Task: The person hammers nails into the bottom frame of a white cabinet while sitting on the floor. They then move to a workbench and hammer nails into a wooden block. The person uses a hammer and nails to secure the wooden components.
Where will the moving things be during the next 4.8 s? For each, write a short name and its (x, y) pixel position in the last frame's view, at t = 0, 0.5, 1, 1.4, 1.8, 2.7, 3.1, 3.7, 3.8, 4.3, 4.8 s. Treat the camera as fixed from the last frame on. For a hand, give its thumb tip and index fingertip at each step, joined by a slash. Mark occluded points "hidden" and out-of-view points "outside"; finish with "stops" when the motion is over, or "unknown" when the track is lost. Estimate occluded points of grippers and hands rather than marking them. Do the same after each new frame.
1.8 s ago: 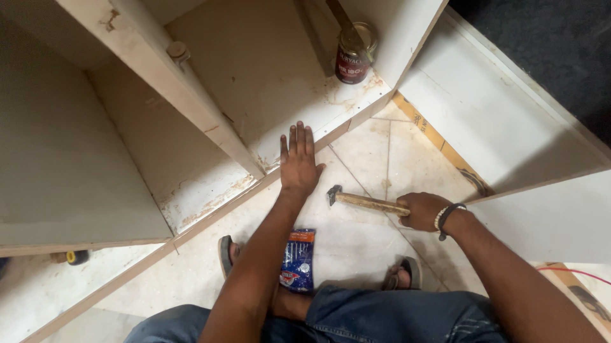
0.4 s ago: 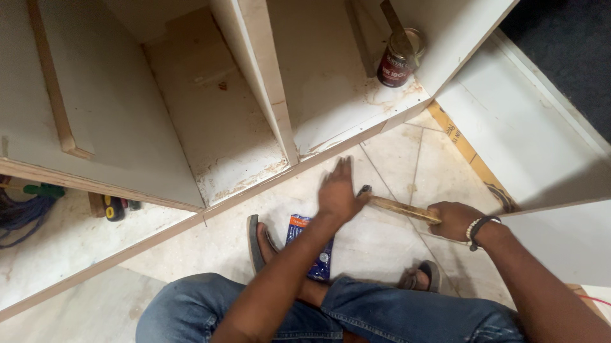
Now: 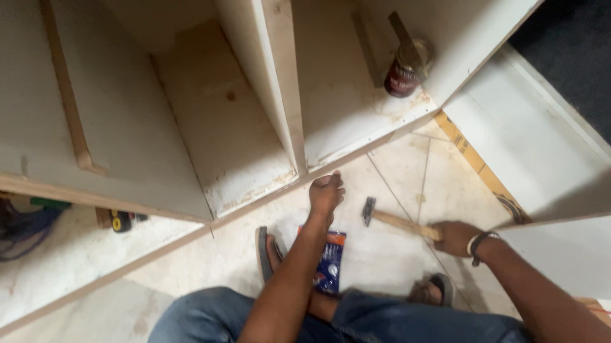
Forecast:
wooden-handled hammer: (406, 226) (344, 178) stops
blue and orange plastic packet: (328, 262) (328, 262) (328, 262) (328, 262) (328, 262) (328, 262) (328, 262) (328, 262) (328, 262) (328, 262) (342, 227)
left hand: (338, 176)/(336, 177) (324, 165)/(324, 169) (325, 161)/(327, 176) (325, 162)/(327, 178) (322, 165)/(326, 180) (323, 169)/(328, 184) (322, 169)/(328, 185) (329, 170)/(334, 176) (326, 166)/(332, 166) (360, 207)/(354, 193) (335, 233)/(324, 204)
right hand: (432, 245)/(431, 235) (350, 181)/(350, 170) (325, 153)/(326, 152) (368, 115)/(367, 114) (395, 187)/(396, 190) (328, 158)/(330, 156) (357, 139)/(360, 140) (389, 218)/(400, 219) (414, 225)/(426, 225) (432, 227)/(437, 223) (434, 229)/(439, 226)

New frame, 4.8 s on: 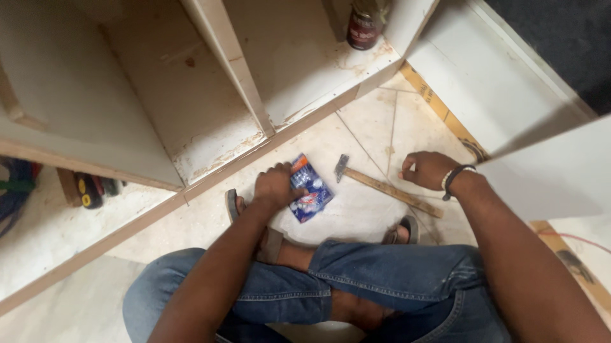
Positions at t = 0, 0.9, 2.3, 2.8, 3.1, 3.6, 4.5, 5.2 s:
wooden-handled hammer: (387, 189) (377, 182) (405, 194) stops
blue and orange plastic packet: (308, 189) (318, 184) (327, 192) (325, 194) (322, 198) (334, 193) (330, 192) (328, 190)
left hand: (304, 197)/(289, 170) (311, 201)/(305, 169) (317, 191)/(299, 175) (315, 195)/(300, 179) (315, 199)/(296, 183) (328, 196)/(310, 180) (321, 194)/(313, 178) (208, 121)/(212, 129)
right hand: (401, 176)/(407, 173) (378, 199)/(380, 186) (327, 209)/(341, 207) (331, 209)/(337, 204) (331, 210)/(339, 204) (341, 202)/(347, 200) (337, 202)/(345, 198) (343, 172)/(351, 181)

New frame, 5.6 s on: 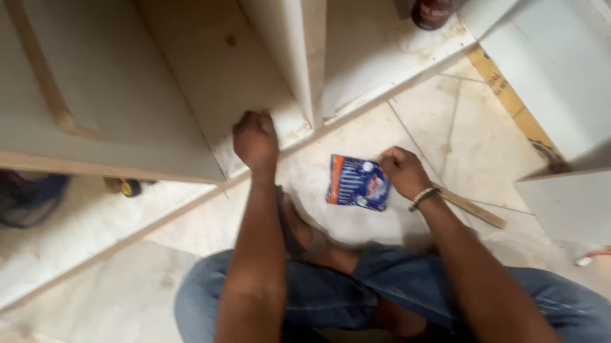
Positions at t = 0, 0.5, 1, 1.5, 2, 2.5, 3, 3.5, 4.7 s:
wooden-handled hammer: (456, 200) (456, 200) (448, 185) (434, 137) (427, 139) (437, 134) (420, 133) (401, 125) (418, 122)
small metal nail: hidden (371, 146) (355, 139) (330, 135) (351, 110) (355, 102) (356, 101) (353, 100) (350, 101)
left hand: (267, 119)/(263, 125) (372, 152)/(370, 152) (358, 138)/(358, 134) (337, 129)/(337, 129) (349, 114)/(351, 108) (352, 104)/(354, 101) (353, 105)/(353, 101) (349, 103)/(352, 98) (343, 101)/(348, 98)
right hand: (384, 165)/(383, 169) (374, 154)/(371, 155) (420, 191)/(432, 174) (411, 142)/(418, 150) (399, 138)/(403, 142) (400, 141)/(399, 137) (395, 147)/(399, 124) (389, 145)/(394, 115) (395, 143)/(391, 127)

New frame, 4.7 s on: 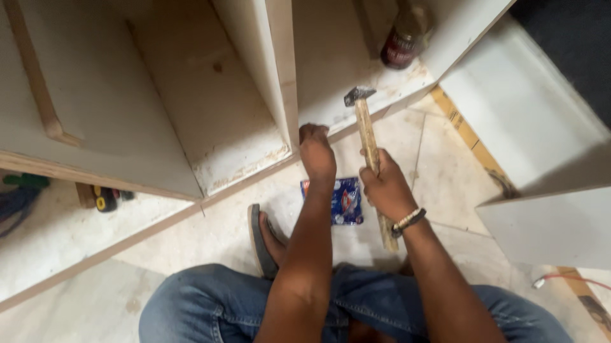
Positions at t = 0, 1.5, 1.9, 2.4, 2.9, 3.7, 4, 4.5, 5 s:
wooden-handled hammer: (370, 154) (429, 116) (462, 91) (478, 81) (445, 90) (356, 169) (497, 94) (419, 121) (406, 126)
left hand: (321, 130)/(326, 128) (320, 137)/(327, 134) (317, 137)/(324, 133) (318, 137)/(324, 134) (317, 138)/(325, 135) (325, 140)/(329, 138) (328, 147)/(325, 141) (320, 161)/(323, 157) (319, 155)/(322, 152)
right hand: (362, 171)/(360, 157) (385, 158)/(378, 157) (405, 155)/(403, 145) (420, 143)/(415, 132) (409, 148)/(405, 137) (358, 176)/(356, 179) (419, 161)/(414, 151) (395, 166)/(393, 156) (391, 171)/(390, 161)

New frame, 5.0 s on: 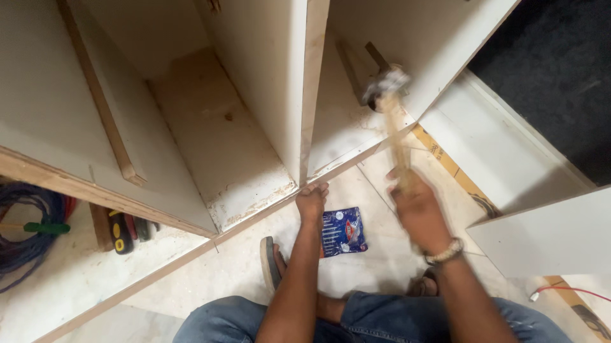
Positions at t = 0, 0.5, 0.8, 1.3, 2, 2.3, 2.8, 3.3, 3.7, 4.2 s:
wooden-handled hammer: (401, 157) (379, 172) (353, 204) (363, 205) (332, 224) (331, 226) (346, 219) (353, 225) (350, 240) (352, 222)
left hand: (319, 189)/(322, 186) (317, 195)/(313, 187) (315, 195)/(318, 191) (314, 198)/(317, 197) (321, 110)/(286, 82) (313, 115)/(282, 85) (356, 200)/(324, 185) (354, 249)/(338, 240) (354, 248)/(340, 245) (359, 238)/(349, 233)
right hand: (393, 197)/(391, 188) (384, 213)/(383, 204) (369, 202)/(367, 195) (371, 222)/(374, 218) (345, 200)/(342, 209) (343, 200)/(341, 212) (352, 209)/(344, 216) (368, 164)/(368, 164) (363, 160)/(361, 159) (363, 161)/(365, 161)

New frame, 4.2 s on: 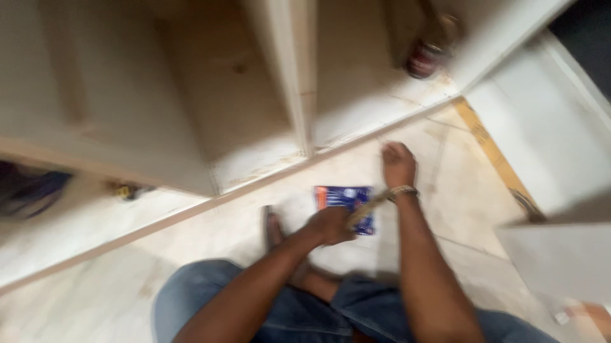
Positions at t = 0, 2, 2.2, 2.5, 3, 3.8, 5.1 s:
wooden-handled hammer: (363, 212) (379, 182) stops
red-handled pincers: hidden (236, 127) (232, 126) (204, 121) (196, 86) (227, 96) (292, 208)
right hand: (384, 149)/(387, 150) (250, 142)/(254, 137) (240, 144)/(250, 140) (202, 116)/(204, 122) (233, 116)/(231, 109) (290, 163)/(282, 141) (303, 216)/(298, 216)

